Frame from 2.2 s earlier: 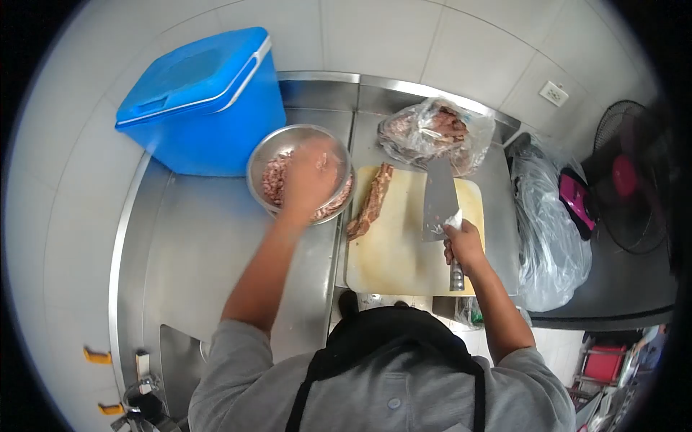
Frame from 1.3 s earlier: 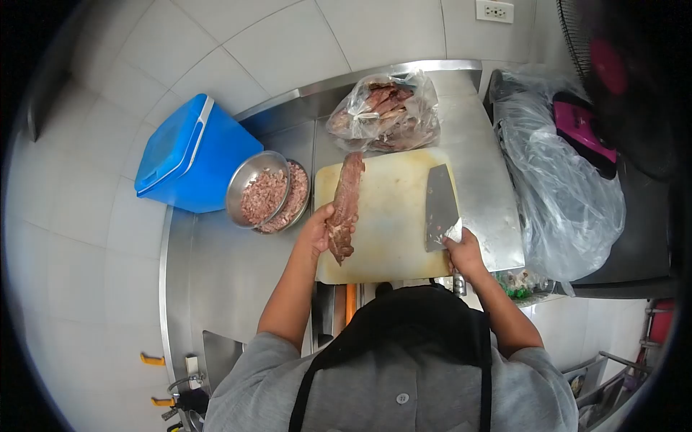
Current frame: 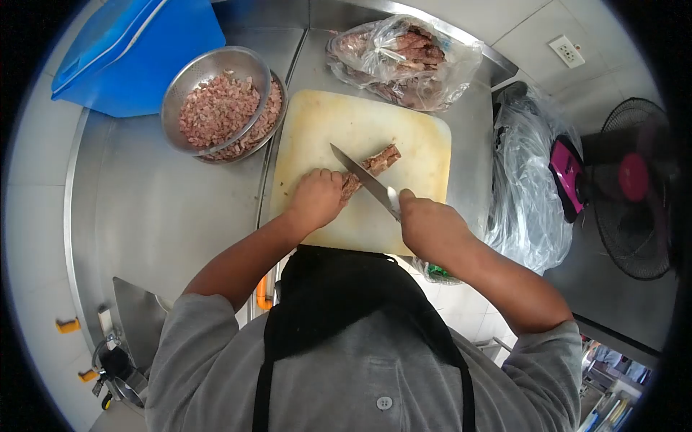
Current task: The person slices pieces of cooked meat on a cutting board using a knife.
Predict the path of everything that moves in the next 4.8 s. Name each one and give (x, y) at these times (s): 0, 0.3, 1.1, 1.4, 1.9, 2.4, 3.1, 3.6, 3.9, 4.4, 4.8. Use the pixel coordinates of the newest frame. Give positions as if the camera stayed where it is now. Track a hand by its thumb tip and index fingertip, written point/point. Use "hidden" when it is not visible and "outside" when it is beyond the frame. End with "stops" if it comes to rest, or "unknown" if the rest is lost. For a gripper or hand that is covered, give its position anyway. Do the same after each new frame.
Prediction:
large kitchen knife: (370, 181) (350, 169) (442, 202) (431, 208) (417, 191) (408, 175) (413, 187) (413, 184) (396, 179) (411, 184) (401, 166)
strip of cooked meat: (368, 170) (368, 170) (388, 167) (395, 189) (399, 194) (394, 193) stops
left hand: (341, 201)/(333, 184) (343, 203)/(333, 184) (372, 160)/(360, 135) (391, 192)/(384, 192) (390, 183)/(391, 177) (385, 183)/(387, 177) stops
right hand: (414, 213)/(414, 209) (387, 208)/(388, 205) (452, 234)/(458, 230) (442, 243)/(446, 238) (444, 241)/(443, 236) (435, 229)/(435, 225) (436, 246)/(438, 241) (437, 238)/(437, 233) (418, 224)/(418, 216) (434, 237)/(435, 232) (424, 219)/(423, 214)

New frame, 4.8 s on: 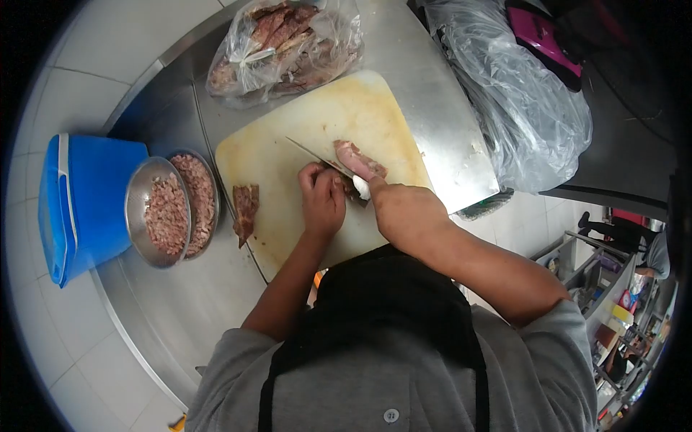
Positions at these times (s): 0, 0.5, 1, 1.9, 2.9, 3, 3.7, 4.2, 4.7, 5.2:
large kitchen knife: (331, 165) (347, 172) (356, 189) (348, 182) (361, 188) (363, 190) (330, 170) (358, 192) (341, 179) (359, 192)
right hand: (388, 205)/(387, 197) (400, 203)/(398, 194) (418, 231)/(415, 221) (402, 224)/(400, 216) (422, 234)/(421, 225) (426, 238)/(425, 231) (386, 208)/(386, 202) (419, 234)/(419, 228) (401, 220)/(400, 214) (408, 227)/(407, 222)

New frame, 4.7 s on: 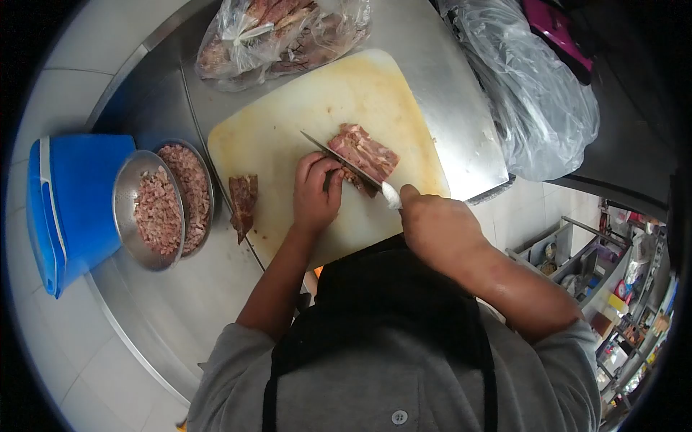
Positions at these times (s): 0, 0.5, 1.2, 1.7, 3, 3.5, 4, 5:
large kitchen knife: (353, 168) (371, 182) (375, 180) (374, 192) (353, 171) (365, 185) (374, 192) (399, 163)
strip of cooked meat: (358, 179) (359, 180) (358, 178) (356, 181) (350, 182) (352, 185) (355, 182) (343, 189)
left hand: (339, 171)/(336, 163) (339, 171)/(335, 165) (336, 170)/(334, 165) (333, 170)/(332, 164) (335, 168)/(329, 163) (334, 174)/(330, 164) (347, 188)/(341, 168) (315, 201)/(323, 183)
right hand: (418, 214)/(416, 208) (424, 222)/(423, 215) (432, 226)/(437, 223) (437, 238)/(439, 232) (402, 214)/(409, 211) (412, 232)/(421, 230) (430, 242)/(431, 237) (434, 218)/(446, 212)

